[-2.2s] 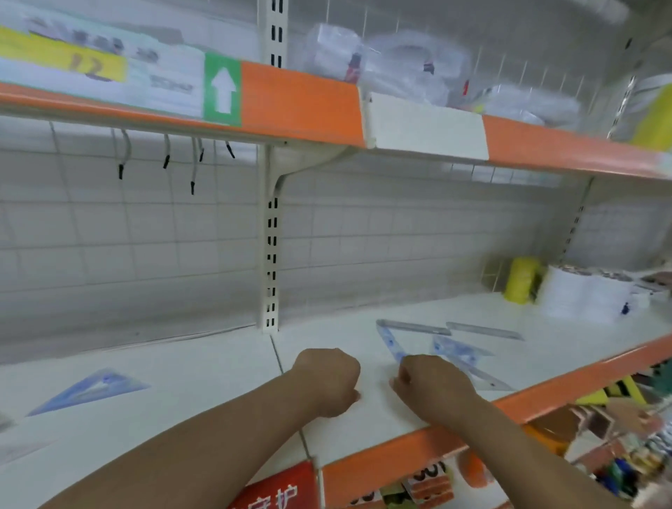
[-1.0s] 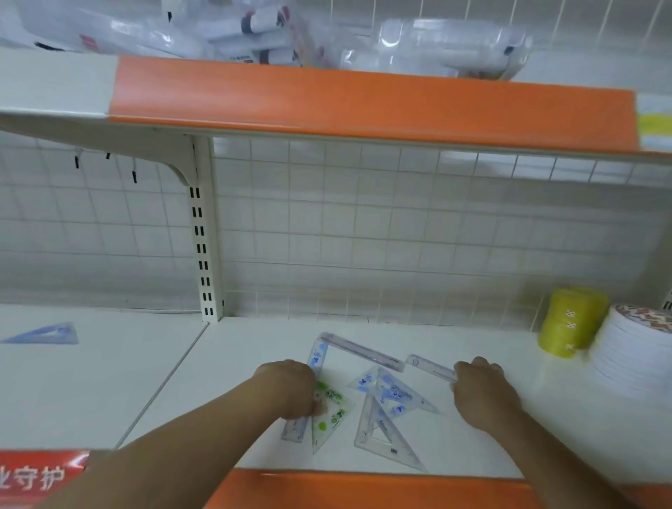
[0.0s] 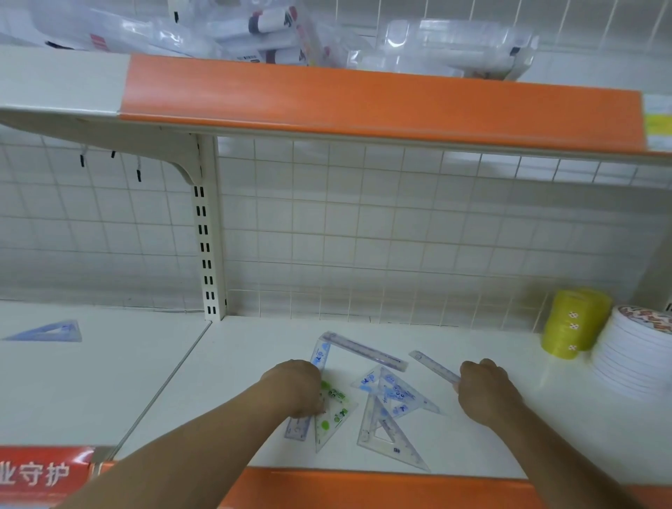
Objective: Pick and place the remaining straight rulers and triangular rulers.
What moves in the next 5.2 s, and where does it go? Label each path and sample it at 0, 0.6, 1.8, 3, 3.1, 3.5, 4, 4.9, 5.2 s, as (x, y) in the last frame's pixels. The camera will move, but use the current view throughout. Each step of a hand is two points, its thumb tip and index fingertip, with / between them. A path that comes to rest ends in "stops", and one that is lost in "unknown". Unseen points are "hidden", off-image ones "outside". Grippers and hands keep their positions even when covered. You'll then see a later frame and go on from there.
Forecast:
clear purple-tinted straight ruler: (445, 373) (448, 374) (448, 372) (449, 376) (449, 376) (422, 367) (342, 356) outside outside
green-patterned triangular ruler: (331, 409) (331, 409) (333, 404) (347, 387) (346, 388) (332, 374) (272, 360) outside outside
left hand: (319, 395)/(303, 392) (316, 400)/(304, 401) (339, 436)/(327, 373) (353, 401)/(321, 371) (352, 402)/(322, 367) (338, 391)/(311, 356) (274, 375)/(248, 344) outside outside
right hand: (456, 377)/(463, 376) (452, 376)/(467, 382) (457, 376)/(464, 375) (457, 377)/(465, 379) (457, 378)/(464, 378) (432, 370)/(433, 361) (354, 359)/(356, 348) outside outside

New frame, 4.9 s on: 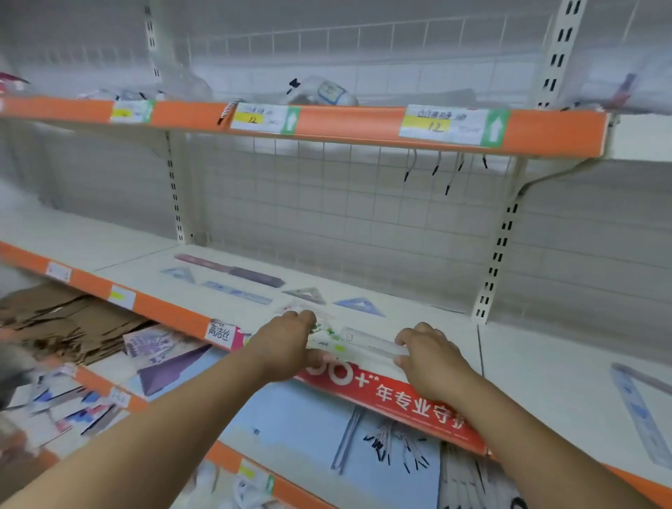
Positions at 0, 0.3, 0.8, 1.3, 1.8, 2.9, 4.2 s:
clear purple-tinted straight ruler: (379, 345) (318, 342) (279, 310) (266, 295) (246, 310) (257, 314) (246, 279)
green-patterned triangular ruler: (328, 338) (263, 336) (219, 309) (209, 292) (202, 297) (202, 304) (202, 304)
left hand: (335, 357)/(315, 322) (264, 348)/(247, 318) (216, 319)/(206, 293) (206, 297)/(204, 277) (195, 299)/(205, 281) (184, 304)/(194, 288) (181, 305)/(192, 288)
right hand: (394, 350)/(395, 339) (330, 349)/(334, 336) (288, 313)/(294, 308) (274, 295)/(279, 294) (249, 309)/(258, 303) (273, 312)/(267, 313) (245, 282)/(253, 275)

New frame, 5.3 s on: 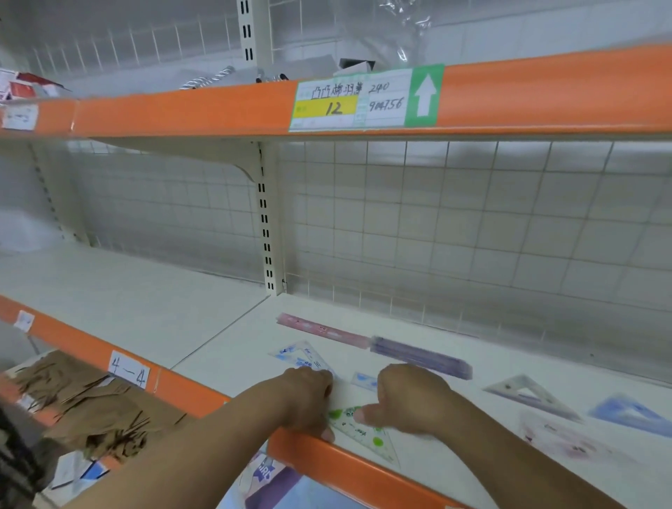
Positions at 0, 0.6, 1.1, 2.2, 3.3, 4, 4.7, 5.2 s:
green-patterned triangular ruler: (364, 429) (368, 424) (372, 424) (372, 422) outside outside outside outside
left hand: (334, 435)/(332, 387) (334, 435)/(332, 389) (335, 432)/(331, 387) (336, 431)/(332, 389) (487, 499)/(481, 440) outside/(499, 451) (557, 490)/(523, 459) outside
right hand: (355, 412)/(392, 405) (364, 443)/(377, 400) (372, 445)/(389, 398) (392, 429)/(398, 407) outside outside outside outside

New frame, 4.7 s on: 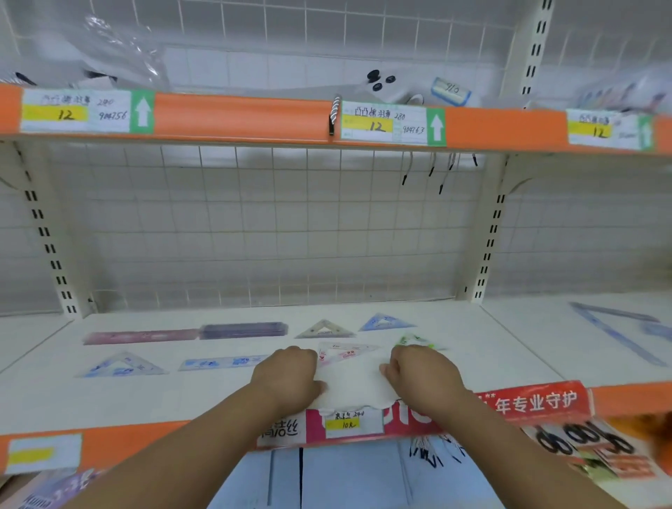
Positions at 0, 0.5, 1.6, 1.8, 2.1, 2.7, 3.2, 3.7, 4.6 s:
blue-patterned straight ruler: (617, 336) (617, 336) (617, 336) (617, 336) (617, 336) (611, 338) (607, 335) (605, 327) (591, 317)
left hand: (327, 375)/(311, 368) (387, 413)/(370, 409) (650, 383)/(624, 381) (653, 359)/(627, 358) (626, 315)/(610, 317) (621, 329)/(601, 328) (626, 337)/(594, 331) (611, 332)/(593, 330) (603, 322)/(582, 326)
right hand: (381, 360)/(400, 375) (449, 431)/(471, 458) outside outside outside (668, 318)/(670, 319) (649, 328)/(671, 320) (646, 327)/(661, 319) (655, 319)/(657, 315)

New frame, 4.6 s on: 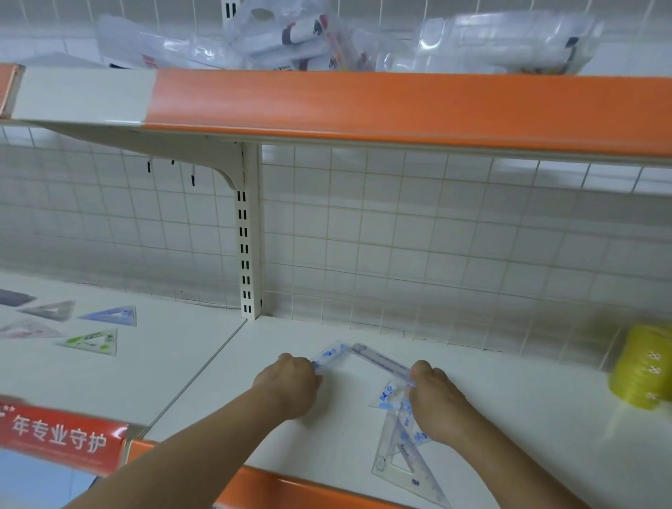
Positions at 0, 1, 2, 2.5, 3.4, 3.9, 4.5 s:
blue-patterned straight ruler: (316, 363) (284, 369) outside outside outside outside outside
blue-patterned triangular ruler: (402, 404) (357, 386) outside outside outside outside outside
left hand: (313, 372)/(302, 372) (264, 382)/(265, 366) outside outside outside outside outside
right hand: (410, 389)/(415, 384) (343, 394)/(360, 360) outside outside outside outside outside

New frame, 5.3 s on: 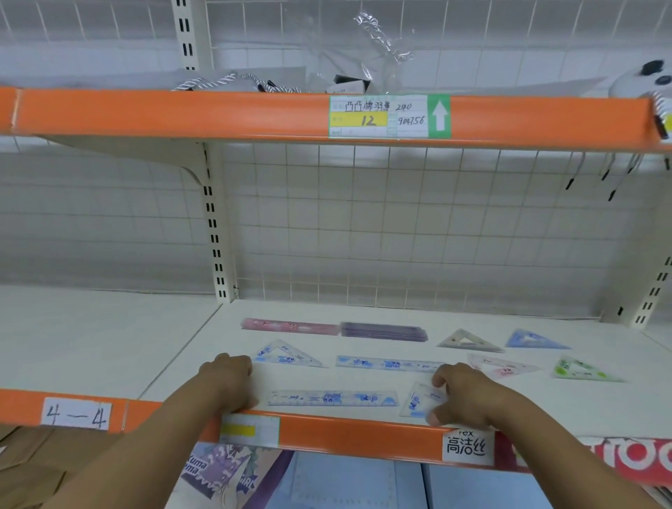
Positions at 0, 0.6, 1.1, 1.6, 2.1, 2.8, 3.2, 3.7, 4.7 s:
blue-patterned straight ruler: (333, 398) (333, 398) (333, 398) (333, 398) (333, 398) (333, 398) (338, 403) (357, 405) (379, 362)
blue-patterned triangular ruler: (424, 402) (423, 394) (406, 369) (305, 354) (273, 348) (270, 350) (281, 352) stops
left hand: (256, 396)/(249, 368) (257, 393)/(251, 366) (255, 394)/(250, 367) (243, 386)/(236, 376) (240, 393)/(228, 380) (251, 394)/(231, 376) (264, 397)/(247, 372) (288, 401)/(285, 380) (303, 394)/(309, 377)
right hand: (424, 417)/(429, 378) (429, 407)/(420, 368) (403, 382)/(411, 344) (303, 366)/(313, 343) (269, 358)/(281, 343) (271, 352)/(278, 332) (316, 390)/(321, 376) (375, 402)/(374, 389) (381, 360)/(375, 353)

